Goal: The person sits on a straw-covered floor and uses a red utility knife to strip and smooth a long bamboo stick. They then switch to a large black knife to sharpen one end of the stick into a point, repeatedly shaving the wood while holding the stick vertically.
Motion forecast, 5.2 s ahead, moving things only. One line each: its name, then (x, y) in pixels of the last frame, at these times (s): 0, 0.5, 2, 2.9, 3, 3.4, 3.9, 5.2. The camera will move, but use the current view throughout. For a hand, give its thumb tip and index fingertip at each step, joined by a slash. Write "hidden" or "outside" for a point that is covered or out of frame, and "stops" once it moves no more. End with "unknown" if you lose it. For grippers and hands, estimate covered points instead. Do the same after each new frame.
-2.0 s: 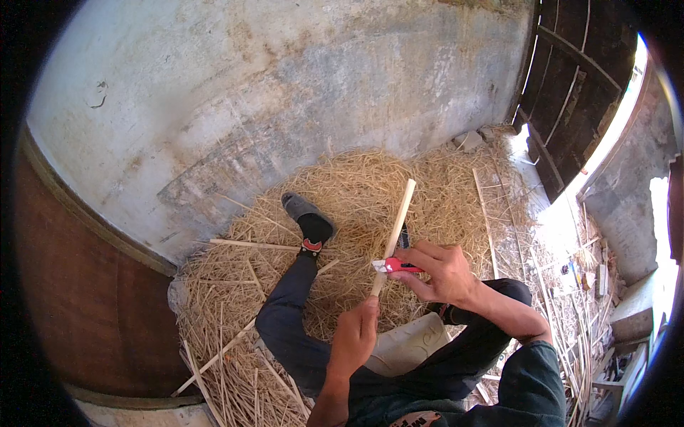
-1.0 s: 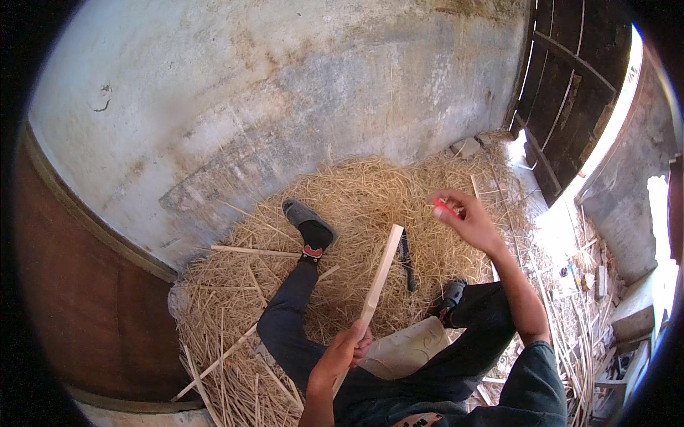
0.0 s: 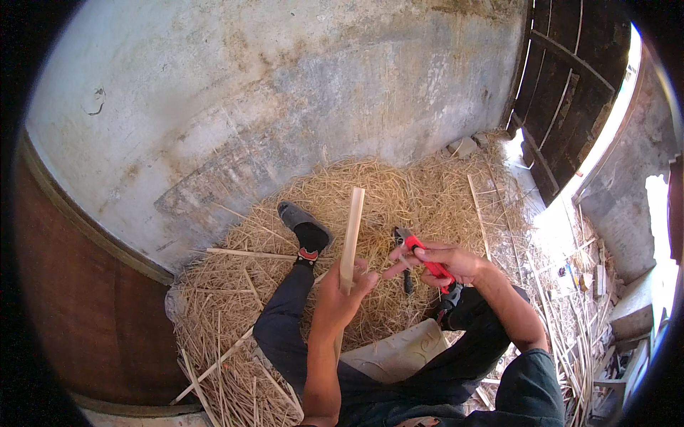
long bamboo stick: (347, 265) (354, 252) (365, 254) (400, 269) (400, 270) (391, 265) (386, 253) (376, 267)
red utility knife: (427, 259) (424, 265) (420, 283) (445, 237) (448, 232) (428, 245) (404, 273) (393, 278)
left hand: (376, 275)/(363, 262) (393, 271)/(367, 247) (399, 285)/(384, 249) (397, 284)/(406, 287) (399, 288)/(408, 292) (375, 302)/(380, 321) (373, 302)/(377, 318) (365, 313)/(368, 330)
right hand: (417, 248)/(396, 253) (414, 255)/(388, 260) (413, 274)/(406, 304) (413, 245)/(409, 241) (414, 241)/(414, 241) (419, 253)/(421, 235) (403, 284)/(405, 264) (392, 287)/(393, 271)

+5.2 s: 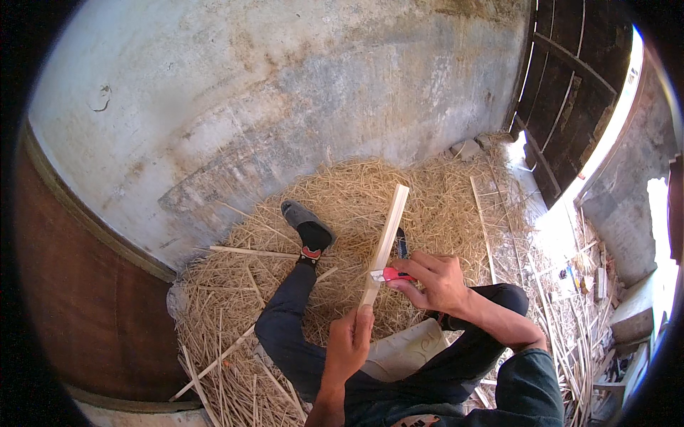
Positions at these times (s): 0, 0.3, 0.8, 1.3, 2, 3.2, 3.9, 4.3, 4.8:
long bamboo stick: (378, 265) (383, 280) (385, 287) (396, 288) (393, 257) (387, 260) (377, 291) (385, 287) (386, 300)
red utility knife: (394, 275) (433, 211) (446, 228) (449, 225) (401, 271) (397, 271) (428, 217) (428, 226) (432, 234)
left hand: (367, 310)/(369, 327) (373, 320)/(374, 340) (370, 320)/(377, 337) (373, 310)/(389, 334) (381, 300)/(378, 307) (376, 305)/(368, 310) (359, 314)/(374, 337) (371, 299)/(390, 298) (379, 295)/(393, 295)
right hand: (393, 285)/(394, 268) (437, 218)/(438, 207) (430, 235)/(425, 224) (425, 231)/(422, 228) (399, 282)/(400, 264) (398, 281)/(399, 268) (406, 233)/(396, 214) (404, 241)/(397, 233) (409, 253)/(400, 243)

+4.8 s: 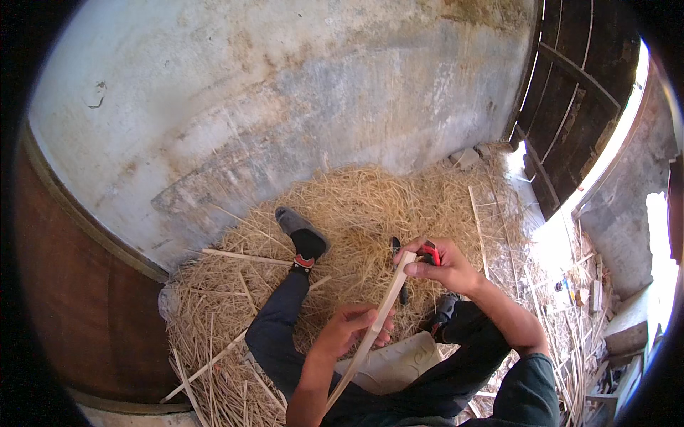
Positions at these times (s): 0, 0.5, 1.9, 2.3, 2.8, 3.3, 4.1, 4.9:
long bamboo stick: (381, 318) (380, 316) (382, 279) (388, 292) (392, 299) (393, 300) (374, 294) (360, 276)
red utility knife: (431, 253) (433, 250) (402, 268) (469, 176) (441, 227) (443, 229) (412, 249) (408, 256)
left hand: (373, 312)/(388, 311) (362, 305)/(388, 308) (368, 318)/(364, 324) (368, 332)/(365, 338) (367, 326)/(377, 347) (372, 323)/(396, 335) (359, 319)/(377, 332) (349, 305)/(363, 324)
right hand: (406, 273)/(397, 261) (409, 264)/(398, 257) (403, 278)/(406, 259) (471, 181)/(476, 180) (419, 239)/(414, 231) (419, 239)/(414, 238) (413, 253)/(409, 256) (406, 266)/(398, 245)

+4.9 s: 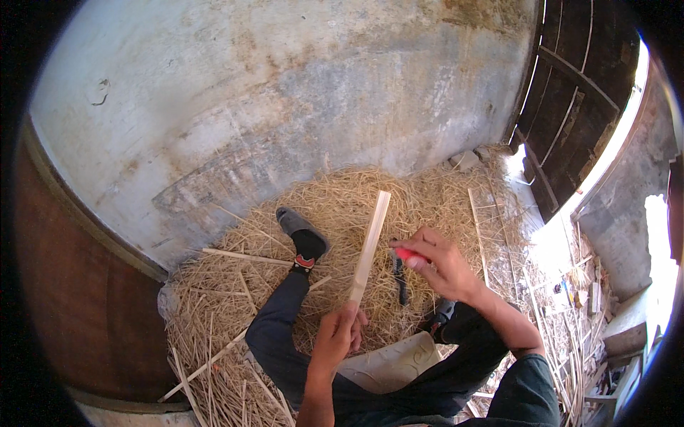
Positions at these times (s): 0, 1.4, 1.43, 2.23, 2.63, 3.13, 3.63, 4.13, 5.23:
long bamboo stick: (361, 274) (374, 311) (372, 307) (388, 290) (375, 270) (374, 265) (368, 274) (364, 287) (359, 290)
red utility knife: (408, 254) (461, 189) (453, 196) (434, 228) (404, 260) (389, 278) (391, 263) (444, 204) (444, 204)
left hand: (350, 303)/(364, 322) (353, 342)/(352, 366) (352, 339)/(352, 362) (366, 333)/(378, 331) (358, 322)/(367, 315) (360, 323)/(362, 316) (356, 327)/(360, 317) (350, 339)/(353, 333) (346, 341)/(355, 339)
right hand: (407, 264)/(398, 244) (459, 190)/(459, 187) (450, 199)/(449, 195) (422, 229)/(413, 235) (402, 267)/(399, 253) (390, 289)/(390, 271) (393, 273)/(392, 259) (445, 208)/(443, 200) (444, 208)/(441, 200)

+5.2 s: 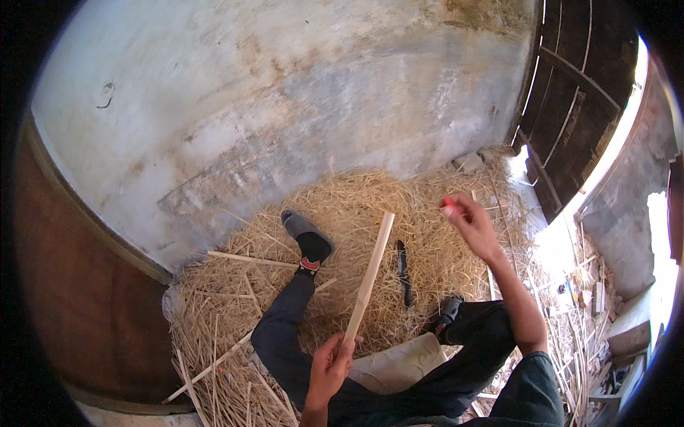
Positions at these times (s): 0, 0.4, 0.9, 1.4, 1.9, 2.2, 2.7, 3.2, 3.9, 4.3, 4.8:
long bamboo stick: (366, 290) (398, 288) (377, 271) (384, 270) (382, 301) (377, 278) (377, 283) (366, 286) (373, 285) (368, 299) (374, 276)
red utility knife: (449, 205) (441, 233) (421, 259) (397, 284) (475, 193) (397, 282) (417, 247) (417, 261) (401, 264) (442, 210) (390, 286)
left hand: (353, 341)/(362, 339) (376, 333)/(388, 336) (365, 319)/(367, 338) (370, 318)/(369, 331) (367, 342)/(367, 353) (365, 322)/(362, 336) (368, 331)/(364, 344) (359, 328)/(357, 342) (366, 330)/(363, 341) (362, 339)/(356, 349) (370, 326)/(363, 334)
right hand: (449, 209)/(446, 201) (418, 248)/(411, 238) (416, 269)/(414, 256) (397, 295)/(398, 280) (464, 198)/(464, 192) (398, 288)/(399, 274) (419, 250)/(421, 240) (414, 267)/(415, 254) (407, 259)/(408, 247) (438, 215)/(440, 210) (391, 295)/(392, 281)

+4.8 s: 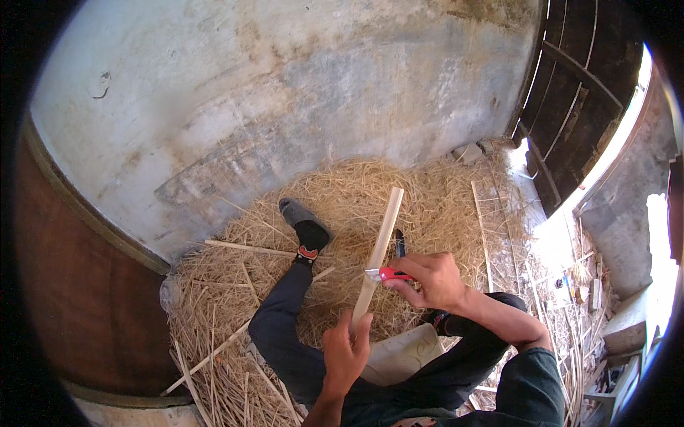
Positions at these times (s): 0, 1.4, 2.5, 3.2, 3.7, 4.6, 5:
long bamboo stick: (374, 265) (390, 284) (391, 289) (379, 267) (380, 272) (376, 269) (373, 272)
red utility knife: (390, 274) (441, 220) (440, 224) (395, 273) (406, 255) (386, 281) (398, 254)
left hand: (369, 316)/(362, 323) (380, 323)/(379, 323) (382, 311)/(395, 319) (368, 302)/(369, 325) (370, 308)/(369, 330) (366, 306)/(368, 326) (364, 309)/(365, 323)
right hand: (391, 284)/(392, 270) (416, 231)/(419, 237) (422, 233)/(416, 232) (396, 285)/(397, 267) (407, 264)/(409, 248) (388, 289)/(389, 273) (407, 250)/(408, 235)

